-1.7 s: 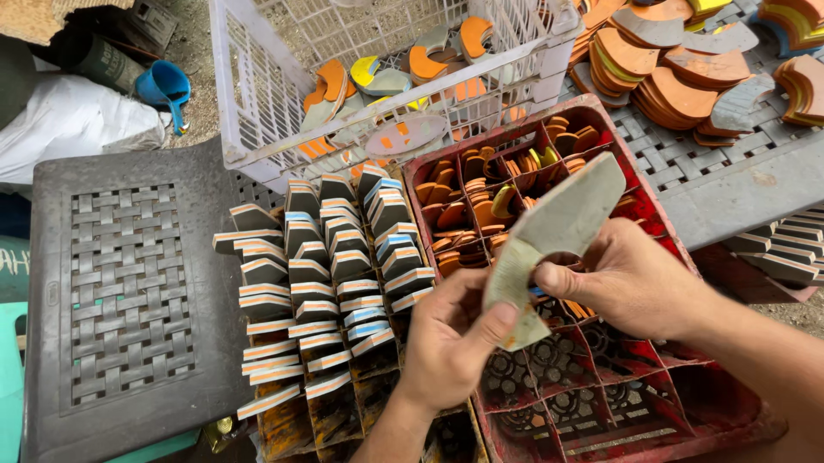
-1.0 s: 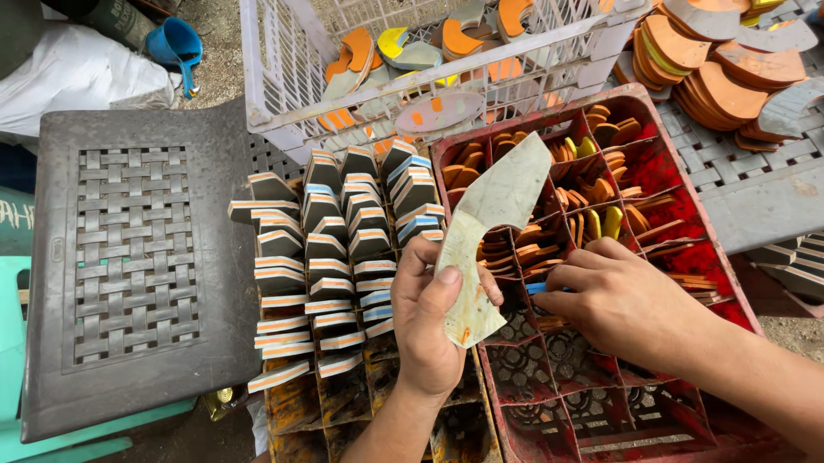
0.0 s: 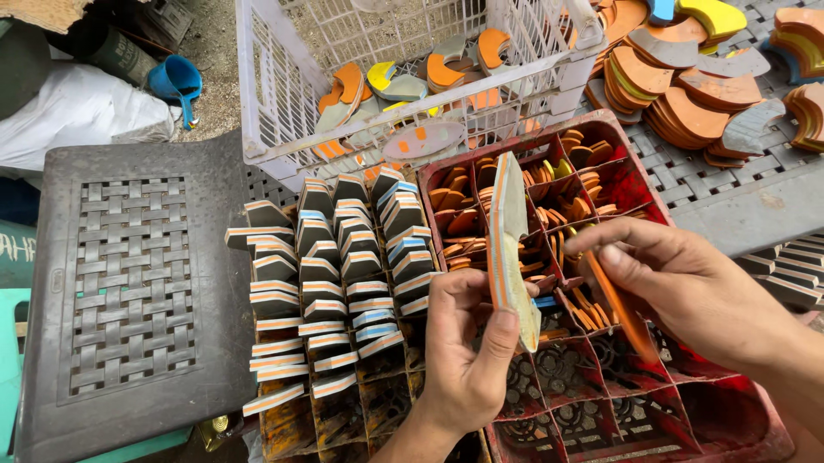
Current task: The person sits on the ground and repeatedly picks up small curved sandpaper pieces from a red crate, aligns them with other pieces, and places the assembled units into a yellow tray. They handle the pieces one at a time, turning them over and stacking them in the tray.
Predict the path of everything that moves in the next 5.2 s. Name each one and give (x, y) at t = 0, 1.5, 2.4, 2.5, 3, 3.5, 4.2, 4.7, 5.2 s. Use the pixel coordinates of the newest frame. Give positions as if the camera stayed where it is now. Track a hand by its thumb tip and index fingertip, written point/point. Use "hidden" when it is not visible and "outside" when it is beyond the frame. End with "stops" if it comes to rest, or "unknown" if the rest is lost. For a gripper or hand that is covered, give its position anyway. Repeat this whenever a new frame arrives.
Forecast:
gray striped foam blade piece: (507, 247) (556, 241) (556, 244) (556, 246) (542, 262) (528, 253) (601, 255) (599, 269) (579, 267)
curved orange foam piece: (621, 306) (572, 293) (570, 293) (570, 297) (562, 307) (541, 296) (557, 329) (554, 320) (556, 299)
left hand: (511, 315)/(496, 287) (573, 339)/(547, 303) (573, 339)/(547, 298) (574, 340)/(548, 296) (563, 328)/(532, 276) (521, 303)/(501, 265) (521, 345)/(532, 283) (543, 308)/(551, 290) (565, 318)/(574, 309)
right hand: (604, 255)/(574, 252) (580, 306)/(566, 266) (580, 307)/(575, 265) (579, 303)/(581, 271) (566, 299)/(564, 281) (560, 369)/(544, 302) (577, 307)/(563, 292) (575, 302)/(549, 262) (571, 300)/(565, 272)

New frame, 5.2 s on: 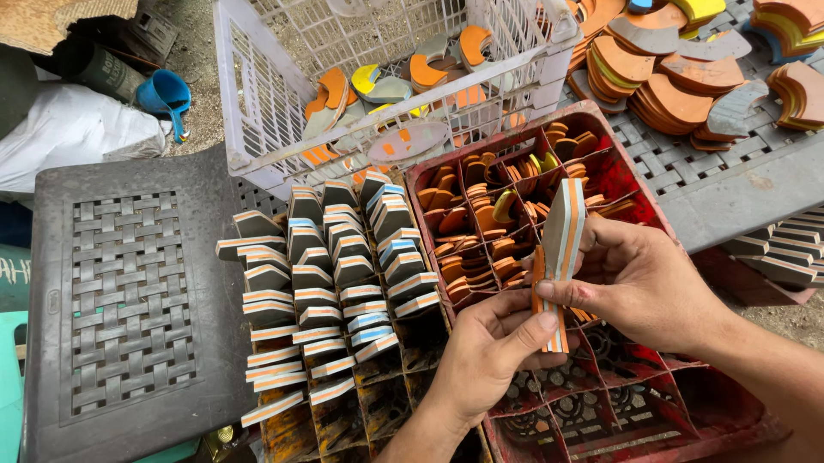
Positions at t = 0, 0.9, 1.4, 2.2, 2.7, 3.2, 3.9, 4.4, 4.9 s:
gray striped foam blade piece: (559, 261) (577, 261) (603, 301) (534, 251) (557, 261) (563, 247) (591, 289) (553, 320) (574, 322)
curved orange foam piece: (538, 293) (548, 319) (587, 362) (524, 312) (542, 325) (556, 304) (555, 356) (549, 377) (561, 373)
left hand: (547, 311)/(557, 302) (538, 325)/(570, 319) (580, 367)/(623, 359) (532, 339)/(523, 317) (554, 344)/(518, 338) (569, 340)/(526, 344) (537, 367)/(576, 422) (556, 331)/(589, 364) (556, 319)/(603, 345)
right hand: (552, 293)/(546, 266) (568, 294)/(549, 238) (661, 224)/(592, 295) (579, 293)/(541, 282) (571, 292)/(529, 287) (585, 257)/(546, 268) (597, 326)/(551, 280) (591, 248)/(544, 305) (621, 235)/(565, 316)

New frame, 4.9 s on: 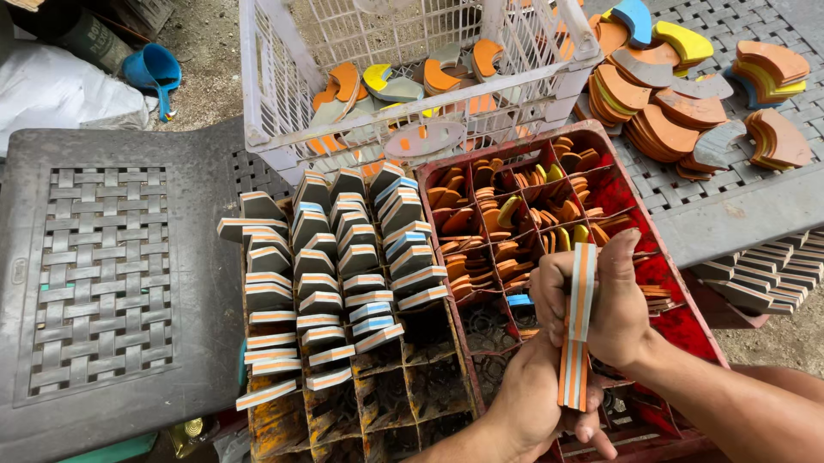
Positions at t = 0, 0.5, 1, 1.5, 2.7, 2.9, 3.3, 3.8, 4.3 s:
gray striped foam blade piece: (577, 322) (569, 311) (566, 307) (573, 291) (562, 275) (564, 259) (586, 278) (589, 251) outside
curved orange foam piece: (563, 370) (560, 365) (559, 361) (553, 345) (538, 325) (538, 320) (565, 346) (567, 317) (538, 29)
left hand: (555, 320)/(598, 348) (563, 335)/(586, 351) (562, 330)/(587, 349) (559, 318)/(582, 356) (512, 300)/(558, 308) (510, 301)/(550, 310) (556, 336)/(564, 325) (562, 323)/(568, 308) (617, 390)/(599, 379)
right hand: (639, 237)/(571, 315) (589, 218)/(564, 308) (593, 208)/(565, 302) (648, 206)/(562, 290) (549, 303)/(531, 294) (549, 299)/(532, 287) (565, 315)/(557, 305) (575, 290)/(564, 282) (534, 27)/(544, 2)

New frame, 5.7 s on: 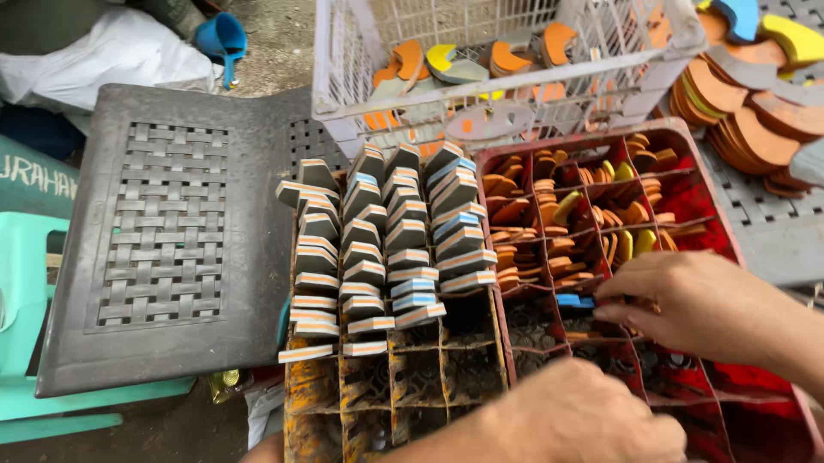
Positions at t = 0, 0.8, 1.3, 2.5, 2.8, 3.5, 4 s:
gray striped foam blade piece: (420, 315) (410, 311) (413, 311) (541, 369) (530, 449) outside (660, 386)
left hand: (672, 451)/(643, 442) (385, 334)/(351, 352) (368, 322)/(350, 328) outside outside/(400, 455) (485, 450)/(425, 459) (654, 462)/(663, 406)
right hand: (606, 312)/(604, 287) (437, 332)/(442, 295) (429, 329)/(444, 314) (488, 378)/(482, 378) outside/(466, 456) outside (749, 303)/(717, 281)

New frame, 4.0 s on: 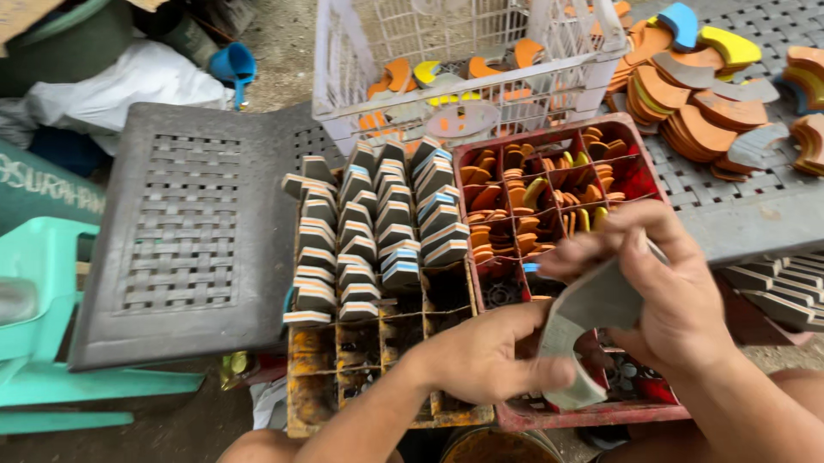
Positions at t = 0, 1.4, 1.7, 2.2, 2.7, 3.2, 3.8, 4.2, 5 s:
gray striped foam blade piece: (582, 315) (492, 247) (488, 254) (507, 261) (507, 251) (514, 255) (526, 267) (584, 260) (549, 270)
curved orange foam piece: hidden hidden (544, 291) (542, 275) (528, 288) (526, 292) (527, 300) (532, 285) (530, 286)
left hand: (572, 364)/(587, 333) (470, 264)/(502, 251) (473, 265)/(499, 265) (496, 279)/(520, 266) (520, 283)/(525, 255) (528, 291)/(532, 259) (515, 292)/(542, 278) (505, 282)/(540, 283) (529, 299)/(543, 295)
right hand: (626, 234)/(606, 222) (559, 292)/(534, 275) (570, 252)/(559, 252) (538, 274)/(544, 249) (540, 282)/(532, 253) (538, 285)/(530, 255) (534, 279)/(549, 236) (549, 254)/(546, 252) (539, 279)/(546, 266)

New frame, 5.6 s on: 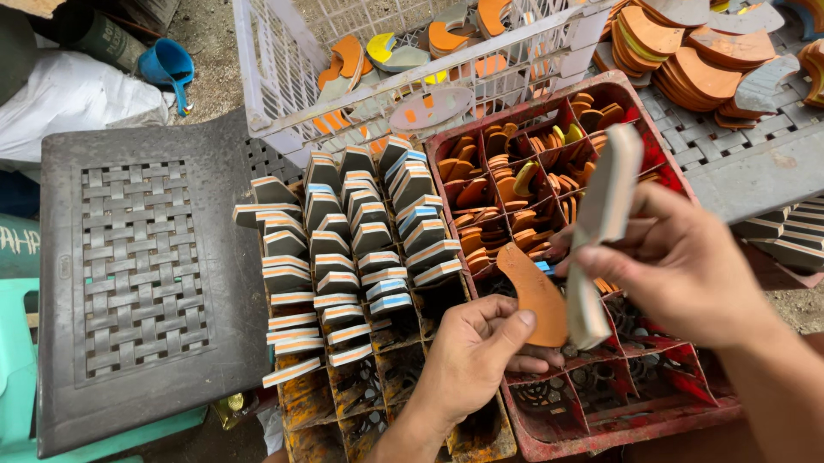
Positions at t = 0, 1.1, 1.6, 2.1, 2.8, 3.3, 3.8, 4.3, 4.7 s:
gray striped foam blade piece: (599, 231) (554, 264) (551, 264) (553, 262) (551, 258) (563, 267) (573, 256) (615, 251) (561, 249)
left hand: (529, 310)/(546, 314) (537, 315)/(519, 299) (538, 316)/(520, 298) (540, 316)/(525, 299) (537, 317)/(528, 298) (542, 321)/(523, 296) (547, 326)/(527, 292) (558, 332)/(551, 311) (540, 318)/(521, 302)
right hand: (581, 262)/(580, 234) (543, 292)/(532, 252) (541, 290)/(529, 250) (543, 287)/(532, 251) (541, 283)/(534, 252) (542, 293)/(533, 257) (545, 286)/(535, 263) (573, 306)/(541, 248) (567, 279)/(537, 247)

